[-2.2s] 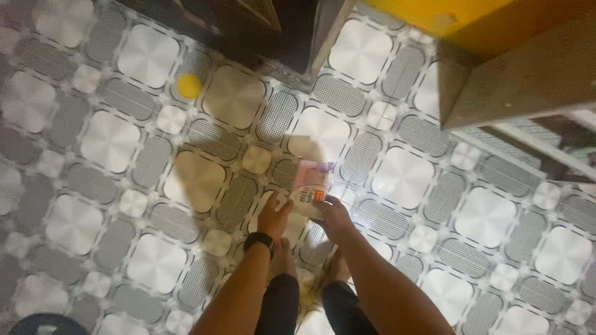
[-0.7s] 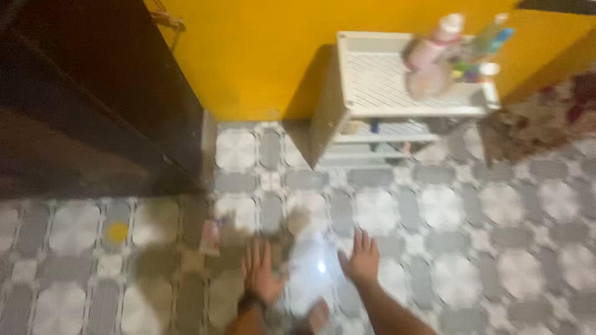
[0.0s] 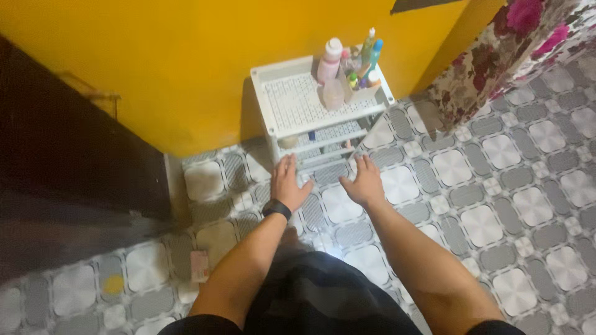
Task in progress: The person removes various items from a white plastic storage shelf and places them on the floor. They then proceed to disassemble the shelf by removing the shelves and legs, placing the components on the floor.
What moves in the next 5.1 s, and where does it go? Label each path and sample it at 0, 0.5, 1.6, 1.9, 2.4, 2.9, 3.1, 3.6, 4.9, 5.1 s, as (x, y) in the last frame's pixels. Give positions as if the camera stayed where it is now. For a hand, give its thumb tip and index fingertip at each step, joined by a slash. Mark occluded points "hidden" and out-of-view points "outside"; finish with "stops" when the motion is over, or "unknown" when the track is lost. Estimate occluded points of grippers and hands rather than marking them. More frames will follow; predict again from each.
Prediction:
small translucent pink container: (333, 94) (333, 94) (308, 131) (280, 150) (192, 227) (139, 300) (137, 305) (150, 302) (183, 261) (183, 261)
left hand: (311, 181)/(292, 152) (327, 138)/(308, 113) (314, 140)/(297, 122) (286, 164)/(264, 145) (193, 238)/(169, 229) (142, 308)/(119, 303) (142, 310)/(118, 308) (155, 304)/(137, 299) (226, 259)/(186, 216) (280, 234)/(242, 195)
right hand: (342, 179)/(359, 155) (348, 143)/(359, 122) (310, 131)/(317, 122) (276, 158)/(287, 139) (190, 237)/(200, 217) (146, 299)/(156, 279) (154, 299)/(164, 278) (180, 290)/(185, 272) (272, 244)/(294, 214) (315, 227)/(336, 195)

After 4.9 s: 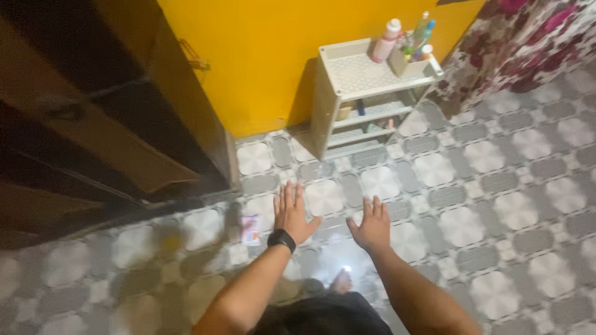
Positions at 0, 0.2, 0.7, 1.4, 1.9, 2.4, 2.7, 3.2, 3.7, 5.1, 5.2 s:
pink bottle with white cap: (386, 41) (386, 41) (386, 41) (386, 41) (414, 73) (425, 75) (442, 84) (425, 136) (375, 194) (207, 237) (206, 238)
left hand: (320, 219)/(296, 182) (360, 207)/(336, 173) (412, 173)/(394, 140) (407, 110)/(396, 86) (401, 99)/(393, 78) (412, 99)/(404, 83) (424, 111)/(421, 88) (406, 160)/(400, 139) (365, 214)/(351, 189) (205, 270)/(183, 258) (208, 270)/(186, 258)
right hand: (348, 220)/(367, 198) (384, 210)/(402, 187) (430, 179)/(448, 158) (433, 123)/(442, 105) (436, 116)/(440, 98) (433, 111)/(438, 94) (426, 111)/(427, 96) (410, 156)/(409, 140) (367, 208)/(367, 182) (208, 246)/(213, 229) (209, 247)/(214, 229)

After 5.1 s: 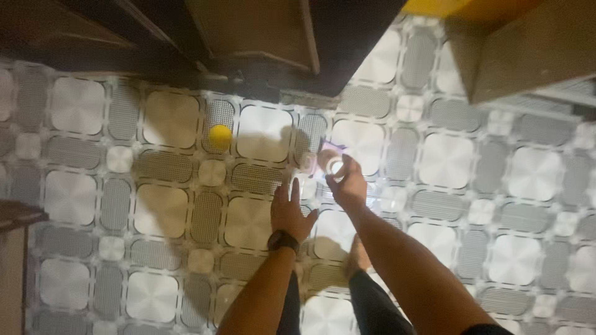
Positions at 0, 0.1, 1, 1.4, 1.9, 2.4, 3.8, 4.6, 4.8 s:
pink bottle with white cap: (333, 165) (326, 156) (363, 180) stops
left hand: (316, 213)/(294, 179) (315, 207)/(295, 174) (318, 201)/(301, 173) (358, 235)/(339, 189) outside outside outside outside outside
right hand: (328, 177)/(345, 155) (324, 169)/(340, 148) (319, 177)/(338, 155) (377, 224)/(411, 208) outside outside outside outside outside

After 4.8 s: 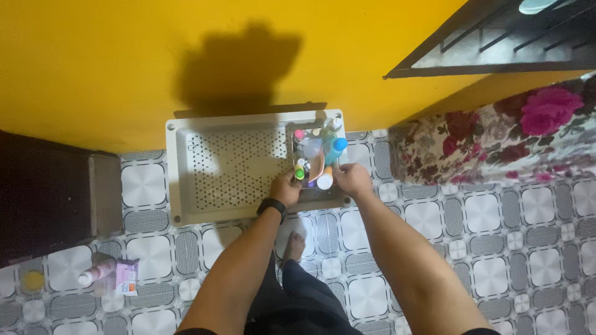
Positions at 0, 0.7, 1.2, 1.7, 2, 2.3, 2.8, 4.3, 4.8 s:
organizer box of toiletries: (314, 158) (315, 157) (318, 153) (302, 166) (267, 213) (222, 269) outside outside (77, 312)
left hand: (300, 182)/(299, 170) (293, 180)/(295, 166) (293, 175)/(295, 160) (274, 187)/(271, 169) (241, 233)/(241, 208) (198, 287)/(204, 257) outside/(132, 329) outside (91, 330)/(92, 327)
right hand: (334, 170)/(338, 172) (334, 167)/(335, 161) (339, 172)/(340, 153) (322, 183)/(320, 163) (286, 236)/(287, 208) (244, 290)/(250, 260) outside outside (119, 318)/(124, 320)

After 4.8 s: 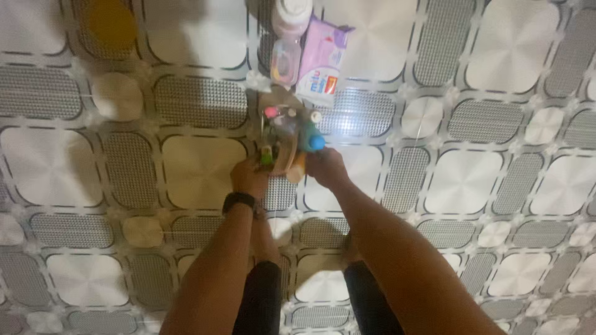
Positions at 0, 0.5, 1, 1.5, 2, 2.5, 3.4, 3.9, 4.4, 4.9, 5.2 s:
organizer box of toiletries: (287, 141) (359, 126) stops
left hand: (270, 164)/(265, 156) (259, 183)/(241, 157) outside unknown
right hand: (307, 161)/(310, 166) (317, 157)/(328, 138) outside unknown

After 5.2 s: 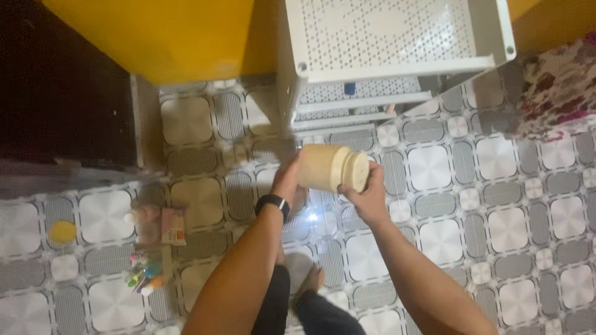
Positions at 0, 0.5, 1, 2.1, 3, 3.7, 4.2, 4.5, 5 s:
beige lidded jar: (332, 169) (232, 230) (147, 290) outside (113, 249) (90, 258) stops
left hand: (300, 150)/(303, 149) (232, 225)/(232, 210) (144, 277)/(154, 263) (33, 310)/(7, 282) (122, 251)/(103, 238) (118, 321)/(93, 285) (205, 275)/(186, 234) (243, 231)/(230, 190) (289, 162)/(290, 127)
right hand: (341, 186)/(362, 163) (252, 225)/(273, 228) (159, 290)/(197, 257) (20, 316)/outside (184, 259)/(192, 243) (194, 302)/(217, 280) (263, 273)/(288, 254) (285, 234)/(307, 216) (314, 155)/(328, 139)

